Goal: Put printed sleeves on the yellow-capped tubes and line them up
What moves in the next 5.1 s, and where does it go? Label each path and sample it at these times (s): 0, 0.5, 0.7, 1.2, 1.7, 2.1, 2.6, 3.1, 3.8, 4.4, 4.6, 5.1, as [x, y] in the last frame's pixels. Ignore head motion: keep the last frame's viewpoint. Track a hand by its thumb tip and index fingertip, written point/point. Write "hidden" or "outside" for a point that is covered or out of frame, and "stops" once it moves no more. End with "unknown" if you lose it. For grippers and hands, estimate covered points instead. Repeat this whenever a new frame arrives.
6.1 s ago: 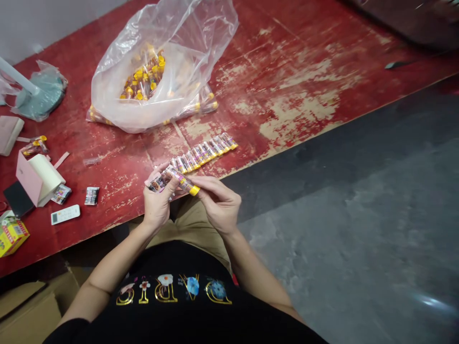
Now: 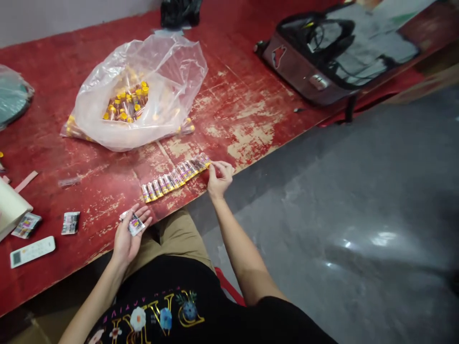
bunch of printed sleeves: [135, 224] [162, 197] [163, 194] [133, 199] [104, 190] [106, 182] [109, 184] [123, 219] [129, 216] [142, 220] [144, 219] [149, 216]
yellow-capped tube: hidden hidden hidden hidden hidden hidden [146, 146] [158, 206] [164, 221] [165, 220] [167, 217] [170, 216]
left hand: [134, 211]/[139, 204] [166, 186]/[166, 180] [174, 185]/[171, 179] [140, 185]/[140, 190] [112, 177]/[111, 185] [113, 172]/[112, 178] [120, 178]/[114, 177] [136, 203]/[133, 210] [142, 205]/[139, 208] [162, 213]/[151, 202] [165, 213]/[152, 201] [167, 212]/[153, 200]
right hand: [212, 166]/[211, 165] [206, 181]/[203, 176] [179, 196]/[179, 197] [154, 189]/[157, 197] [119, 114]/[111, 117] [115, 123]/[114, 121] [138, 154]/[145, 156] [151, 207]/[152, 207] [172, 222]/[164, 212] [173, 220]/[169, 215] [175, 217]/[172, 214] [176, 215]/[174, 213]

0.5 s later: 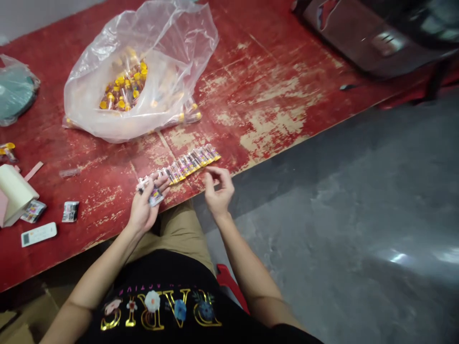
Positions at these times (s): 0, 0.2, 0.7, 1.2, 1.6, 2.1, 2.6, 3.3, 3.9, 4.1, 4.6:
bunch of printed sleeves: [151, 192] [150, 189] [118, 193] [91, 183] [94, 174] [94, 177] [106, 213] [112, 211] [122, 216] [125, 215] [131, 211]
yellow-capped tube: hidden hidden hidden hidden hidden [123, 138] [134, 204] [137, 221] [139, 219] [141, 216] [146, 215]
left hand: [155, 180]/[157, 174] [161, 180]/[160, 172] [124, 179]/[127, 184] [97, 170]/[101, 178] [99, 165]/[102, 171] [102, 171]/[101, 170] [116, 199]/[118, 204] [123, 200]/[125, 202] [141, 211]/[135, 198] [144, 210]/[136, 196] [148, 209]/[139, 195]
right hand: [202, 175]/[200, 169] [167, 192]/[169, 192] [139, 184]/[143, 192] [114, 101]/[106, 105] [111, 111]/[111, 109] [119, 146]/[130, 147] [131, 203]/[137, 202] [154, 220]/[145, 209] [156, 217]/[149, 213] [158, 214]/[154, 212] [161, 212]/[156, 211]

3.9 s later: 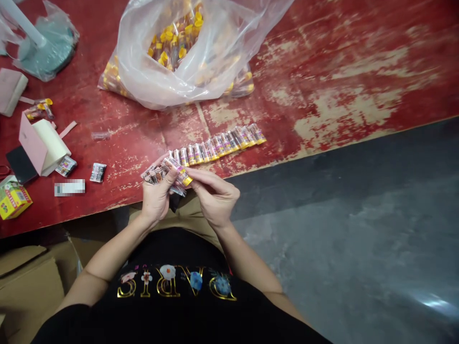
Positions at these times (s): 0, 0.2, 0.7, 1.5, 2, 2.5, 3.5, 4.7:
bunch of printed sleeves: [156, 173] [158, 173] [164, 171] [216, 185] [257, 195] [152, 162] [165, 172] [121, 139]
yellow-capped tube: [180, 173] [182, 172] [186, 172] [237, 163] [276, 173] [289, 119] [267, 131] [267, 131]
right hand: [190, 180]/[186, 173] [194, 178]/[190, 173] [195, 178]/[192, 174] [241, 162]/[239, 172] [278, 182]/[279, 179] [299, 125]/[293, 122] [212, 171]/[215, 162] [167, 55]/[160, 50]

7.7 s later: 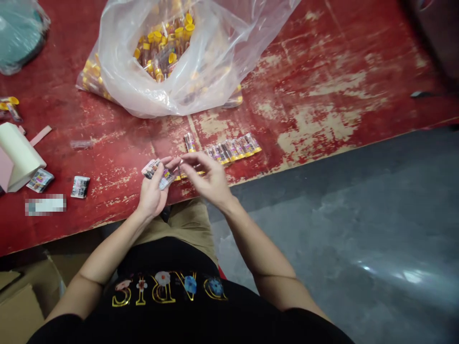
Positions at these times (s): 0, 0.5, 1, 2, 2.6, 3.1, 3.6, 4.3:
bunch of printed sleeves: [156, 172] [122, 171] [112, 161] [141, 188] [138, 189] [139, 195] [143, 196] [157, 202]
yellow-capped tube: hidden hidden [152, 42] [181, 192] [187, 190] [187, 199] [192, 182] [178, 191]
left hand: [164, 161]/[169, 160] [130, 160]/[129, 161] [119, 149]/[117, 151] [161, 179]/[152, 176] [154, 172]/[146, 175] [154, 180]/[150, 187] [156, 184]/[154, 186] [183, 199]/[172, 195]
right hand: [183, 163]/[185, 156] [162, 43]/[156, 51] [140, 48]/[143, 49] [174, 184]/[176, 191] [206, 194]/[198, 188] [183, 186]/[179, 191] [211, 190]/[199, 169] [195, 205]/[190, 200]

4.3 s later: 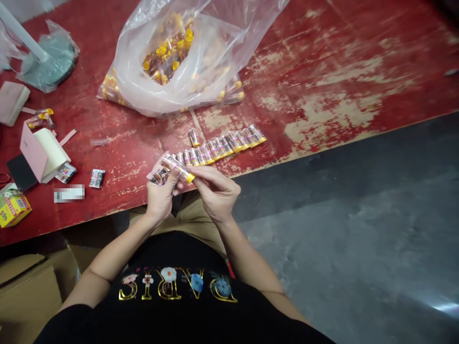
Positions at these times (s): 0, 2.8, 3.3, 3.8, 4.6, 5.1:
bunch of printed sleeves: [160, 175] [136, 145] [133, 161] [127, 151] [143, 169] [148, 170]
yellow-capped tube: [180, 170] [203, 129] stops
yellow-capped tube: hidden hidden hidden [167, 44] [192, 168] [193, 175]
left hand: [181, 168]/[174, 172] [145, 132]/[140, 136] [141, 149]/[137, 155] [134, 135]/[131, 145] [156, 153]/[152, 160] [170, 161]/[163, 160]
right hand: [193, 177]/[188, 172] [185, 55]/[181, 56] unknown

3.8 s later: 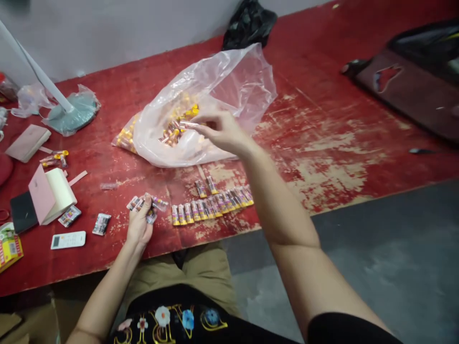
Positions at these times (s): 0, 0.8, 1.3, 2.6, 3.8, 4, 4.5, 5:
bunch of printed sleeves: [143, 206] [159, 232] [165, 236] [164, 234] [164, 232] [166, 235] [170, 236] [137, 238]
yellow-capped tube: [189, 125] [212, 244] [215, 254] [219, 247] [224, 260] [215, 253] [210, 251] [204, 243]
printed sleeve: hidden [182, 229] [183, 232] [189, 230] [184, 227] [189, 233] [158, 215] hidden
left hand: [152, 193]/[146, 199] [175, 222]/[168, 220] [190, 234]/[179, 224] [182, 227]/[175, 225] [178, 215]/[173, 221] [181, 225]/[176, 223] [197, 238]/[188, 228] [146, 234]/[138, 232]
right hand: [187, 127]/[190, 126] [222, 247]/[219, 239] [231, 258]/[225, 255] [229, 250]/[225, 245] [234, 263]/[233, 260] [231, 263]/[228, 259] [226, 262]/[221, 260] [216, 250]/[212, 245]

